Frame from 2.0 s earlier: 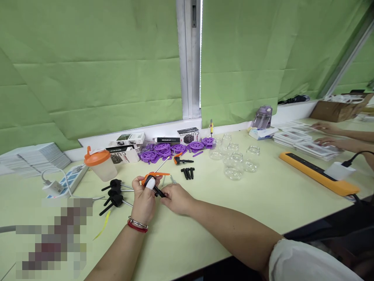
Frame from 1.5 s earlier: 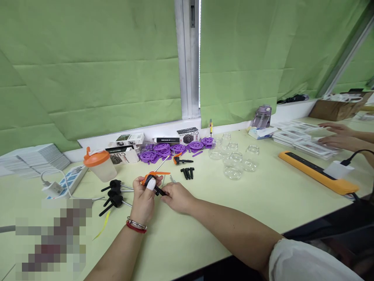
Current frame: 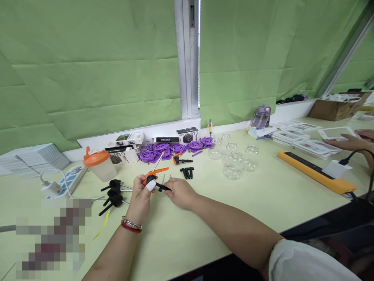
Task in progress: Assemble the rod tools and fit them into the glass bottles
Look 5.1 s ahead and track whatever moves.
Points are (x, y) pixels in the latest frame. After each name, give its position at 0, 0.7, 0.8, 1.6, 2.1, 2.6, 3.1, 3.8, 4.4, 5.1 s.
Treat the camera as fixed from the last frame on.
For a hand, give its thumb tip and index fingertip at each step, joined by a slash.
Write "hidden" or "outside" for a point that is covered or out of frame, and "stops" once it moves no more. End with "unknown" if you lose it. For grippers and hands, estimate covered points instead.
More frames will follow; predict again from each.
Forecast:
black plastic plunger: (164, 188) (164, 188) (164, 188) (163, 190) (160, 191) (159, 192) (158, 192) (161, 195) (163, 196) (164, 196)
left hand: (155, 182)/(147, 181) (154, 182)/(146, 180) (154, 182)/(146, 180) (153, 181)/(147, 176) (153, 180)/(150, 170) (152, 181)/(150, 172) (152, 180)/(149, 170) (154, 180)/(146, 178) (164, 194)/(151, 171) (168, 206)/(156, 168)
right hand: (166, 191)/(165, 192) (167, 192)/(165, 192) (166, 192)/(165, 193) (163, 195)/(164, 198) (161, 197)/(166, 201) (160, 197)/(168, 200) (157, 199)/(166, 203) (158, 198)/(165, 203) (156, 195)/(164, 199) (159, 191)/(157, 196)

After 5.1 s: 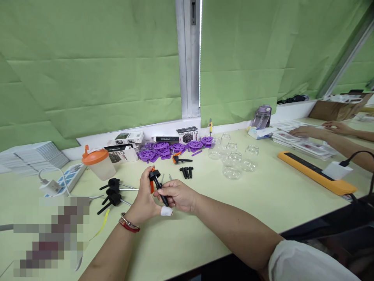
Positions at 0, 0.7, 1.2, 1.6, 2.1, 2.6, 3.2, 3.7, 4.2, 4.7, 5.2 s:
black rod tool with orange lever: (154, 176) (156, 177) (157, 179) (156, 180) (156, 184) (157, 188) (162, 207) stops
left hand: (167, 206)/(155, 167) (171, 201)/(156, 167) (171, 199)/(156, 168) (169, 199)/(155, 168) (167, 199)/(156, 170) (167, 203)/(160, 174) (162, 208)/(170, 192) (161, 205)/(170, 192) (160, 203)/(169, 191) stops
right hand: (158, 191)/(155, 196) (158, 190)/(157, 194) (160, 190)/(157, 194) (170, 179)/(169, 182) (176, 185)/(174, 186) (176, 184)/(175, 187) (177, 186)/(175, 187) (176, 187)/(175, 184) (176, 187)/(176, 187) (176, 185)/(175, 187) (167, 197)/(162, 197)

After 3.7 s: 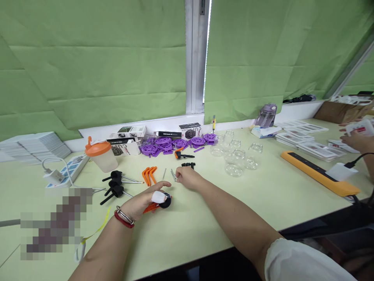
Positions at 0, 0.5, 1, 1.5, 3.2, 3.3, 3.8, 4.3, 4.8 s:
right hand: (178, 181)/(177, 179) (178, 182)/(178, 182) (178, 180)/(177, 182) (170, 191)/(165, 191) (165, 201)/(166, 199) (165, 202)/(167, 199) (165, 206)/(167, 199) stops

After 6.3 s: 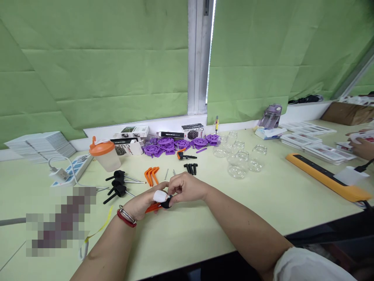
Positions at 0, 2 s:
right hand: (169, 207)/(170, 198) (171, 199)/(167, 201)

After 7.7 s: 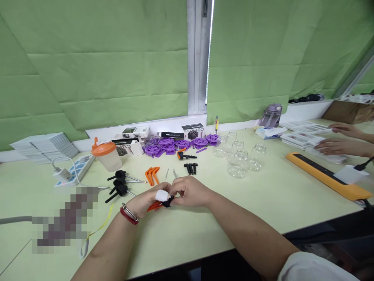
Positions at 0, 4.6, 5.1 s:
right hand: (171, 204)/(172, 200) (171, 197)/(168, 199) (171, 192)/(172, 195)

